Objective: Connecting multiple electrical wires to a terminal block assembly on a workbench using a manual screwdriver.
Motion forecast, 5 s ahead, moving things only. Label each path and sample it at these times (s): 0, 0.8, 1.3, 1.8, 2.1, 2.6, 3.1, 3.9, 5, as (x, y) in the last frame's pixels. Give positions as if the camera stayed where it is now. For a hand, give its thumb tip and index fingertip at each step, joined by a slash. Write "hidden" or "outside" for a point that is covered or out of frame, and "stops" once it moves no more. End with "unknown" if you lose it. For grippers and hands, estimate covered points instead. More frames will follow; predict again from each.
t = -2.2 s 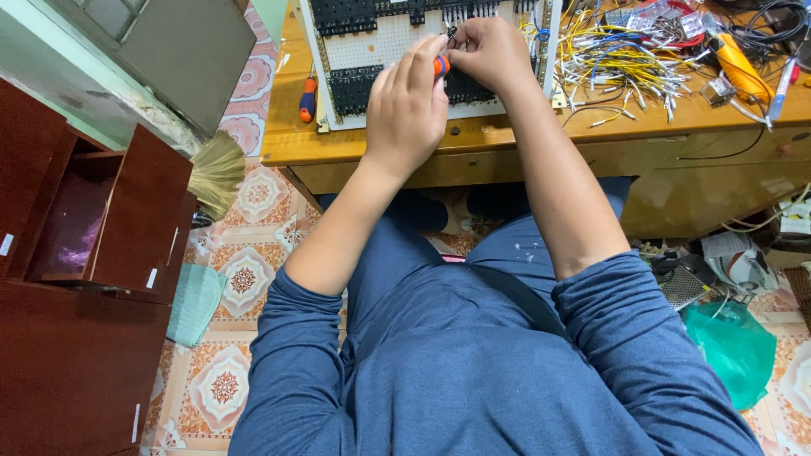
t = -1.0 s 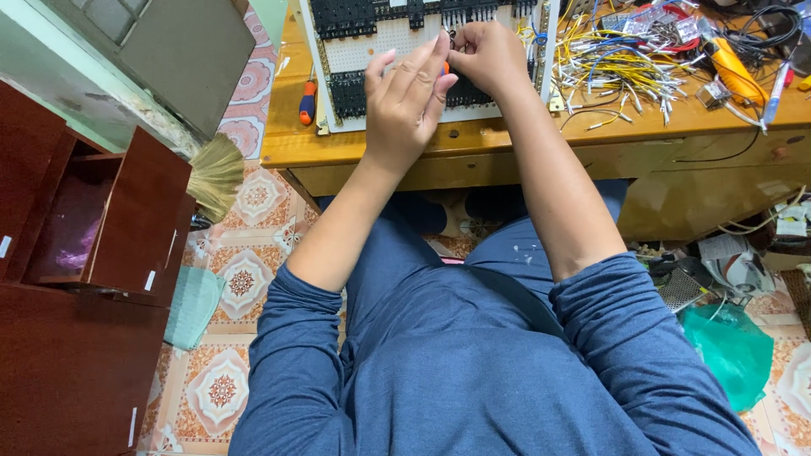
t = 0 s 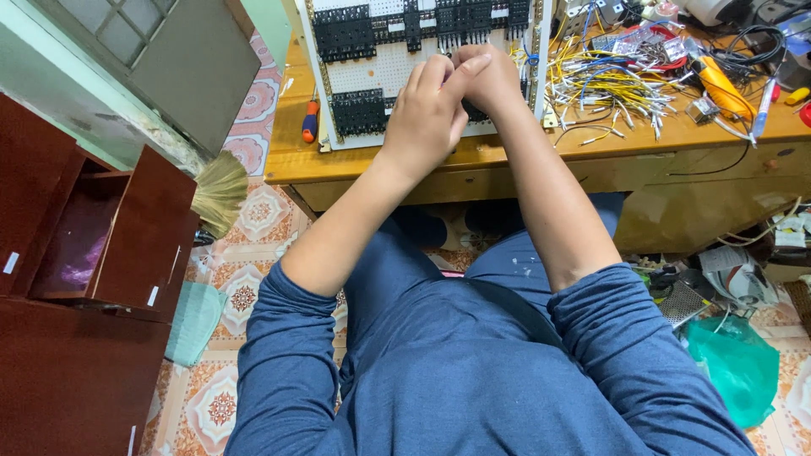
left hand: (457, 105)/(478, 56) (445, 97)/(463, 65) (454, 102)/(459, 46) (455, 89)/(450, 63) (460, 94)/(449, 57) (475, 88)/(467, 54) (452, 95)/(458, 54) (465, 105)/(467, 74) (441, 105)/(442, 78)
right hand: (453, 74)/(456, 82) (458, 74)/(464, 83) (449, 72)/(474, 80) (446, 73)/(461, 83) (447, 71)/(465, 82) (457, 75)/(455, 80) (456, 68)/(470, 80) (454, 74)/(459, 84) (447, 78)/(456, 83)

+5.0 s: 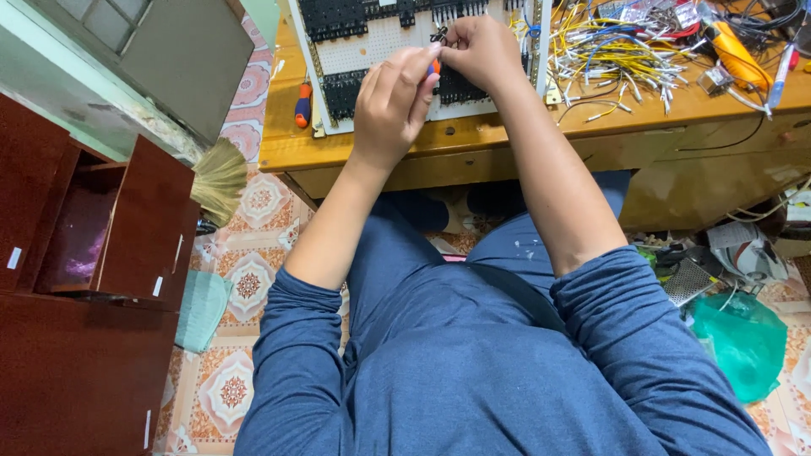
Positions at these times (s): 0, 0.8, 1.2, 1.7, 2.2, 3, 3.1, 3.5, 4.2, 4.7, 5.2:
orange and blue screwdriver: (433, 68) (435, 71) (436, 72) (440, 71) (441, 78) (443, 89) (433, 105) (394, 168) (368, 206) stops
left hand: (436, 79)/(436, 49) (464, 91)/(459, 51) (461, 92)/(460, 57) (467, 92)/(463, 62) (449, 85)/(466, 65) (447, 96)/(469, 82) (458, 99)/(464, 84) (375, 169)/(376, 175) (382, 210)/(388, 203) stops
right hand: (444, 50)/(454, 55) (441, 48)/(451, 53) (450, 49)/(455, 56) (443, 49)/(457, 56) (444, 50)/(453, 56) (441, 49)/(455, 57) (440, 49)/(454, 57) (438, 44)/(452, 54) (441, 44)/(450, 47) (442, 53)/(447, 49) (425, 52)/(426, 13)

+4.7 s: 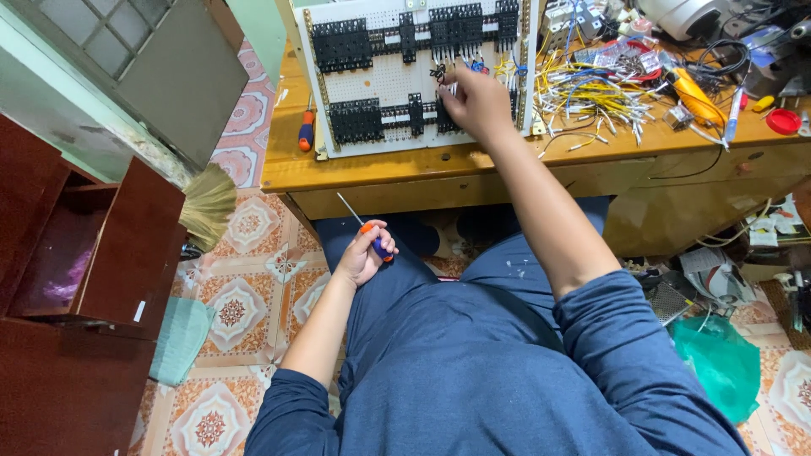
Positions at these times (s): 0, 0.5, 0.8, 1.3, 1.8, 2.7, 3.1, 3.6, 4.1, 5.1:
orange and blue screwdriver: (366, 228) (368, 229) (368, 229) (369, 228) (372, 228) (374, 234) (375, 234) (377, 236) (392, 246) (401, 288)
blue wire with white ends: hidden hidden hidden hidden hidden hidden hidden hidden (637, 21) (473, 272)
left hand: (378, 229)/(386, 225) (380, 229)/(386, 226) (381, 230)/(387, 225) (381, 229)/(389, 223) (383, 229)/(391, 222) (375, 223)/(390, 227) (377, 223)/(392, 227) (380, 224)/(394, 227) (393, 228)/(404, 225) (485, 286)/(458, 291)
right hand: (439, 91)/(443, 88) (423, 90)/(426, 56) (437, 72)/(439, 70) (449, 62)/(461, 67) (451, 75)/(457, 75) (626, 99)/(623, 93) (583, 79)/(579, 68) (593, 66)/(584, 66) outside (485, 276)/(480, 269)

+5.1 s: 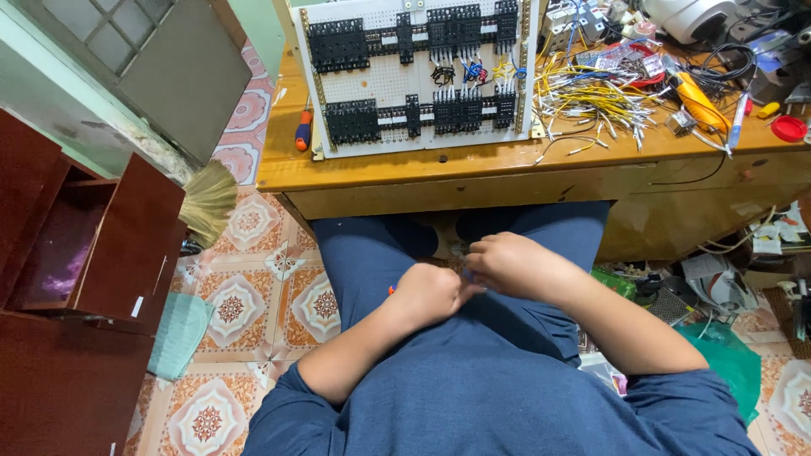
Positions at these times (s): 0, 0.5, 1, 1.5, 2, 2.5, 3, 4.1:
orange and blue screwdriver: (393, 290) (425, 272) (458, 254) (461, 272) (461, 277) (453, 275) (464, 277) (446, 267)
blue wire with white ends: (466, 275) (464, 255) (457, 247) (466, 265) (470, 268) (472, 264) (478, 274) (469, 263)
left hand: (477, 290)/(450, 294) (464, 261)/(456, 271) (458, 242)/(461, 267) (468, 253)/(462, 287) (477, 268)/(472, 274) (477, 271)/(466, 269) (478, 282)/(477, 271) (469, 268)/(466, 266)
right hand: (478, 279)/(473, 272) (473, 258)/(465, 248) (473, 262)/(480, 236) (475, 278)/(481, 268) (478, 285)/(476, 271) (478, 282)/(477, 271) (481, 280)/(479, 269) (478, 267)/(475, 259)

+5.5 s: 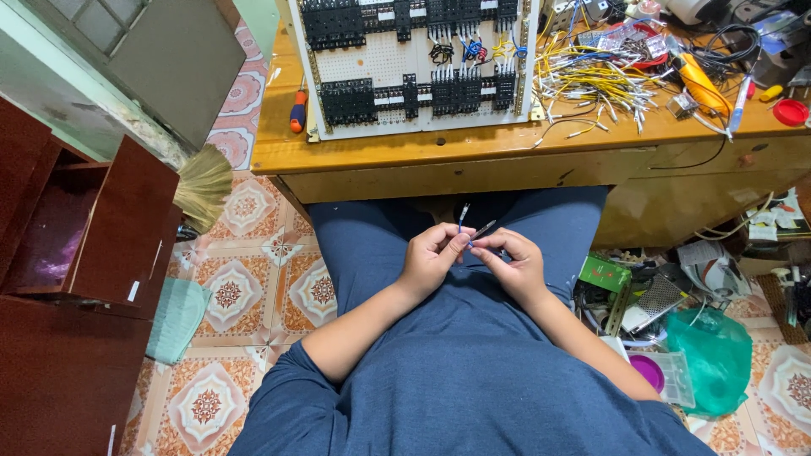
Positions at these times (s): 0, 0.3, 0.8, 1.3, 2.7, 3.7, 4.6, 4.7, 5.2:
orange and blue screwdriver: (464, 244) (457, 252) (463, 270) (461, 247) (460, 264) (461, 248) (474, 254) (474, 254) (455, 256)
blue wire with white ends: (465, 239) (461, 239) (481, 267) (473, 244) (478, 266) (476, 244) (485, 252) (485, 252) (478, 256)
left hand: (466, 233)/(472, 237) (462, 231)/(464, 240) (488, 273)/(482, 274) (472, 251)/(465, 249) (478, 269)/(473, 265) (473, 246)/(471, 243) (483, 258)/(487, 246) (482, 258)/(485, 248) (474, 248)/(467, 244)
right hand: (472, 250)/(475, 244) (471, 250)/(471, 247) (482, 278)/(490, 276) (479, 245)/(483, 244) (478, 269)/(479, 264) (484, 262)/(483, 268) (490, 257)/(507, 248) (488, 258)/(501, 242) (480, 264)/(485, 255)

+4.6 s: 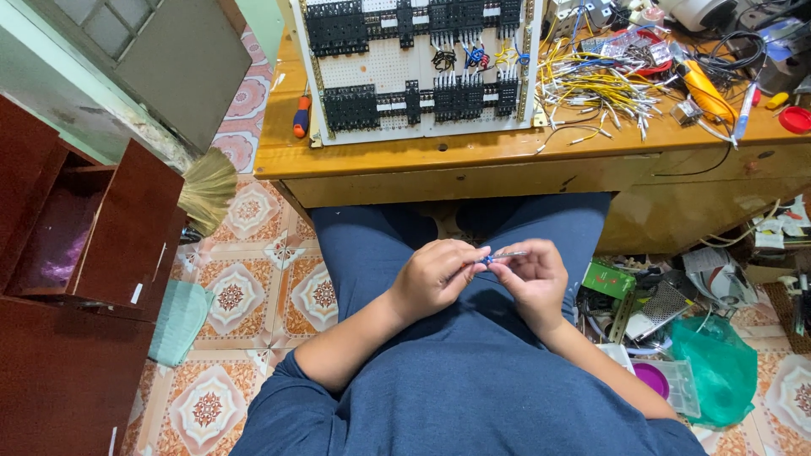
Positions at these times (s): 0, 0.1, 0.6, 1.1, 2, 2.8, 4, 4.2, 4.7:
orange and blue screwdriver: (475, 261) (475, 261) (456, 263) (461, 268) (467, 269) (464, 258) (429, 138) (388, 88) (398, 257)
blue wire with white ends: (487, 260) (487, 259) (480, 263) (483, 265) (476, 269) (486, 253) (455, 164) (441, 91) (435, 42)
left hand: (485, 266)/(489, 254) (483, 266)/(487, 255) (476, 255)/(469, 251) (479, 273)/(482, 264) (477, 266)/(474, 261) (490, 295)/(488, 244) (463, 124)/(463, 121) (421, 67)/(411, 47) (422, 267)/(410, 235)
right hand: (492, 264)/(509, 256) (490, 265)/(503, 249) (482, 271)/(487, 262) (486, 270)/(491, 264) (478, 275)/(483, 269) (493, 256)/(500, 245) (450, 183)/(451, 172) (438, 110)/(437, 99) (425, 61)/(428, 45)

